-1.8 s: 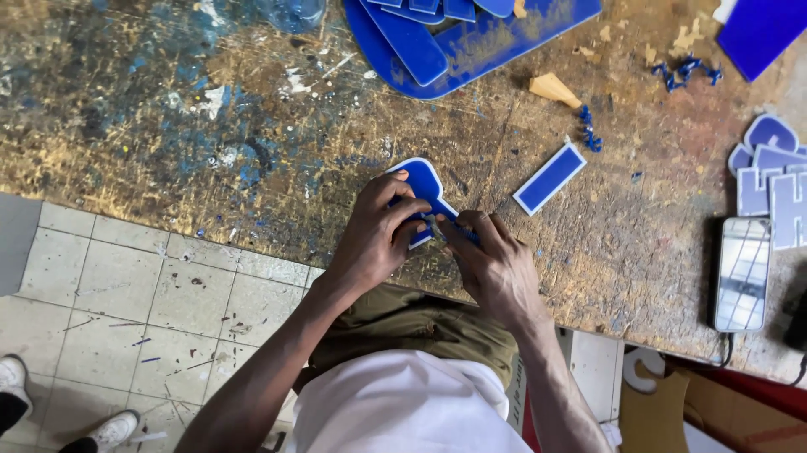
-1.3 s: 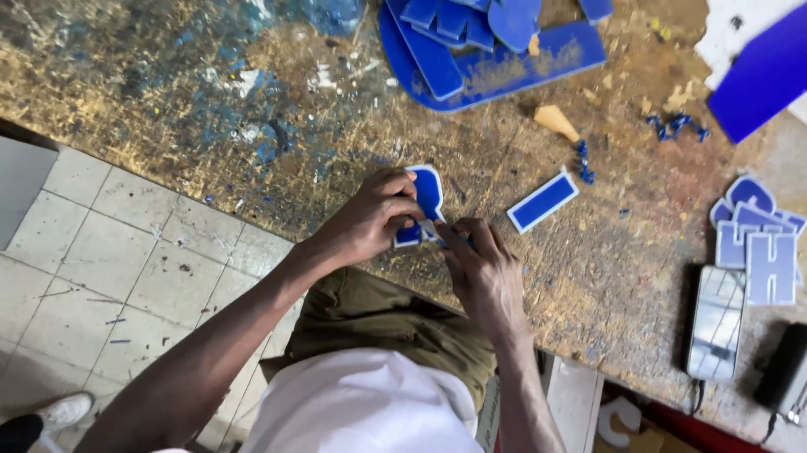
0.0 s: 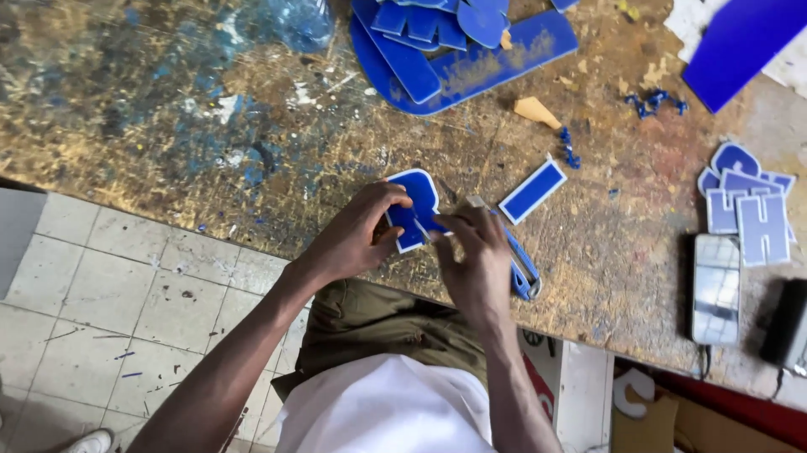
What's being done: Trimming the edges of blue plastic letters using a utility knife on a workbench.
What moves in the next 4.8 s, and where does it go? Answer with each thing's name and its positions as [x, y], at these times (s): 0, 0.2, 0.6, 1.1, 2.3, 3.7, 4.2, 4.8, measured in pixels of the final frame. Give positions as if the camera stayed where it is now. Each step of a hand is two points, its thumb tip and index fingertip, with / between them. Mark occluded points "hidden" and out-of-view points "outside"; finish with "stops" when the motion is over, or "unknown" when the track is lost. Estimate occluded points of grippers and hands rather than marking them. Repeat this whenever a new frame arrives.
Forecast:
small scrap of blue film: hidden hidden hidden hidden [442, 228] [474, 237] [473, 231] [575, 213]
left hand: [398, 230]/[411, 206] [397, 229]/[410, 207] [397, 228]/[408, 208] [398, 229]/[406, 217] [415, 207]/[415, 214] [428, 246]/[435, 248] [462, 238]/[483, 223] [510, 236]/[528, 223]
right hand: [431, 232]/[435, 219] [415, 228]/[419, 227] [420, 233]/[423, 230] [428, 244]/[425, 243] [444, 224]/[437, 209] [477, 245]/[478, 233] [474, 238]/[478, 225] [581, 211]/[586, 224]

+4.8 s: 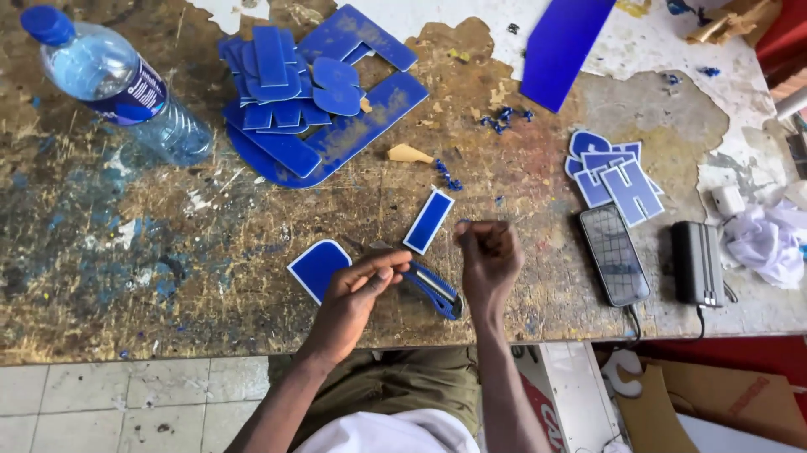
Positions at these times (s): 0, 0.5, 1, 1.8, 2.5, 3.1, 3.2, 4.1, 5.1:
blue letter R with white border: [322, 269] [334, 277] [334, 259] [334, 253] stops
blue utility knife: [429, 284] [429, 284] [401, 296] [375, 287] [377, 288] [381, 287] [380, 290] [490, 261] [491, 258]
small scrap of blue film: [464, 226] [474, 201] stops
left hand: [392, 267]/[410, 251] [342, 311]/[336, 267] [325, 296]/[347, 272] [320, 290]/[331, 270] [325, 290]/[327, 275] [328, 291]/[327, 274] [327, 295]/[326, 275] [434, 230]/[443, 228] [352, 256]/[354, 239]
right hand: [463, 224]/[470, 234] [444, 243]/[446, 226] [396, 305]/[389, 281] [368, 295]/[341, 276] [365, 293]/[344, 279] [362, 296]/[344, 287] [362, 297]/[344, 286] [471, 262]/[471, 237] [476, 250]/[491, 221]

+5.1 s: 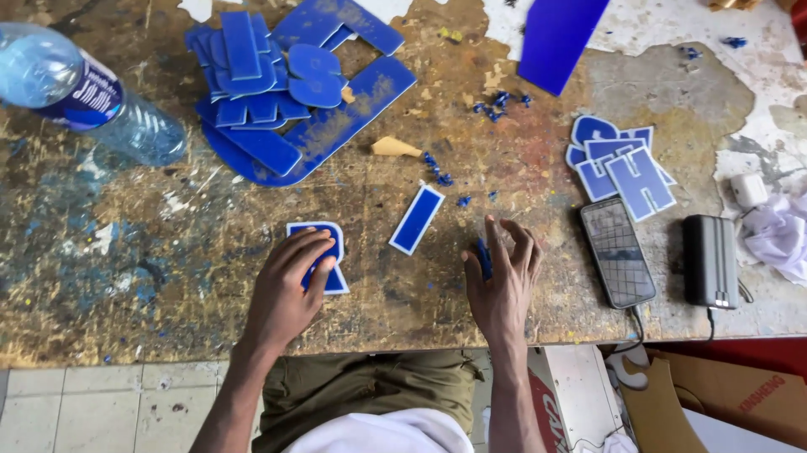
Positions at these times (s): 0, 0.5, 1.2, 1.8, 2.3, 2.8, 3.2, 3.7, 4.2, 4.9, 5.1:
blue letter R with white border: [318, 255] [311, 257] [311, 257] [322, 265] [410, 224] [633, 140] stops
blue letter I with white border: [416, 219] [418, 217] [424, 219] [289, 246] [317, 237] [389, 221] [390, 233] [344, 186] [315, 175] [357, 198] [384, 224]
blue utility knife: [483, 259] [478, 292] stops
plain blue rectangular letter I: [240, 45] [240, 45] [240, 45] [240, 45] [240, 45] [240, 45] [240, 45] [240, 45] [246, 40] [315, 186] [346, 250]
plain blue letter S: [245, 78] [245, 78] [245, 78] [245, 78] [245, 78] [245, 78] [245, 78] [245, 78] [250, 66] [250, 105] [250, 105]
left hand: [334, 261]/[336, 243] [397, 260]/[396, 235] [405, 241]/[412, 206] [284, 268]/[275, 250] [321, 264]/[292, 221] [392, 248]/[366, 200] [390, 245]/[388, 207] [292, 221]/[297, 202] [280, 77]/[245, 42] [292, 212]/[303, 173] [319, 267]/[338, 238]
right hand: [466, 253]/[482, 223] [429, 238]/[419, 232] [436, 243]/[432, 242] [339, 292]/[345, 249] [431, 255]/[429, 239] [566, 209]/[583, 192] [373, 245]/[393, 201] [327, 189]/[335, 160] [310, 188]/[312, 175] [339, 200]/[329, 195] [368, 233]/[366, 216]

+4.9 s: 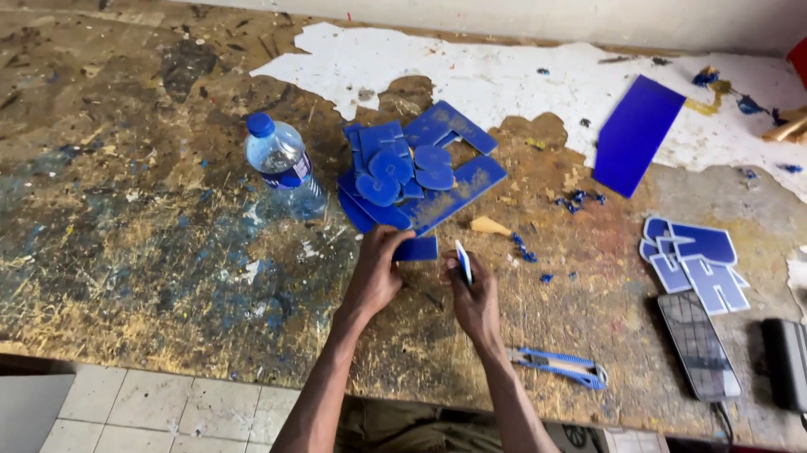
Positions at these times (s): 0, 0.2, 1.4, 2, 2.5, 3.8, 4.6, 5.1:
blue letter I with white border: [463, 262] [482, 287] [446, 317] [431, 319] stops
plain blue rectangular letter I: [414, 249] [438, 307] [436, 333] [433, 323] stops
left hand: [396, 268]/[414, 237] [419, 318]/[440, 293] [439, 360]/[430, 294] [443, 366]/[430, 297] [431, 364]/[433, 313] [437, 362]/[432, 314] stops
right hand: [450, 261]/[440, 257] [469, 292]/[468, 278] [449, 333]/[454, 310] [445, 352]/[439, 338] [450, 357]/[450, 349] [462, 365]/[453, 359] stops

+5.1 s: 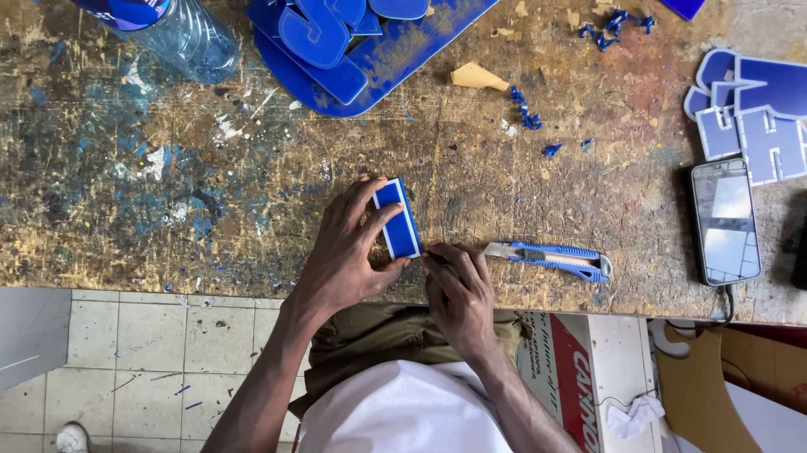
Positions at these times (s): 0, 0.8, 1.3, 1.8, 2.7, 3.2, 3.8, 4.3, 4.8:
blue utility knife: [551, 258] [551, 258] [551, 258] [551, 258] [551, 258] [551, 258] [544, 252] [470, 216] [506, 213]
right hand: [438, 270]/[422, 261] [438, 271]/[423, 261] [438, 271]/[422, 261] [438, 272]/[422, 262] [436, 268]/[422, 260] [436, 269]/[423, 260] [544, 266]/[556, 236] [477, 230]/[491, 205] [521, 248]/[507, 201]

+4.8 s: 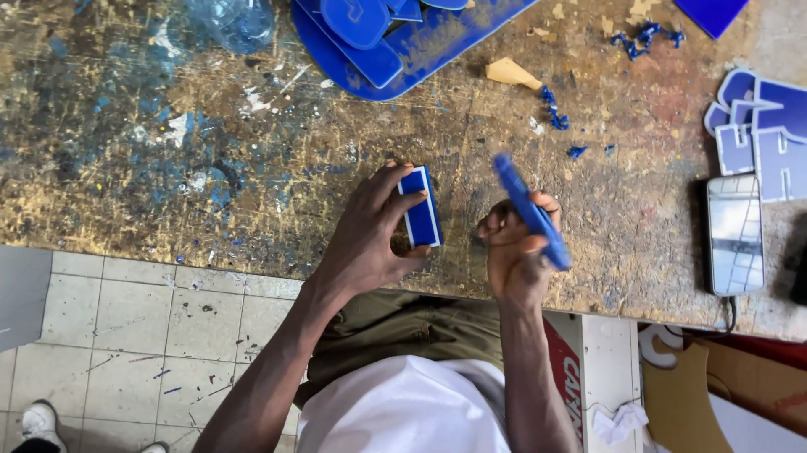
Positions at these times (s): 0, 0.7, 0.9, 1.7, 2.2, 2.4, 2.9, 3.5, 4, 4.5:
blue utility knife: [530, 211] [467, 223] [468, 225] [465, 224] [469, 247] [471, 259] [483, 298] [494, 255] [459, 255] [443, 250]
plain blue rectangular letter I: [432, 205] [434, 205] [434, 204] [433, 203] [432, 204] [432, 203] [430, 205] [434, 206] [427, 204] [427, 221]
left hand: [428, 249]/[423, 198] [429, 252]/[426, 197] [428, 252]/[426, 196] [425, 249]/[425, 197] [425, 248]/[426, 194] [425, 249]/[427, 195] [430, 248]/[422, 196] [425, 249]/[424, 198] [416, 254]/[419, 183] [393, 261]/[439, 184]
right hand: [548, 245]/[534, 198] [449, 220]/[453, 187] [449, 223]/[454, 190] [449, 220]/[448, 191] [455, 246]/[452, 213] [457, 256]/[453, 223] [465, 293]/[465, 263] [465, 243]/[489, 222] [429, 248]/[455, 226] [411, 261]/[442, 223]

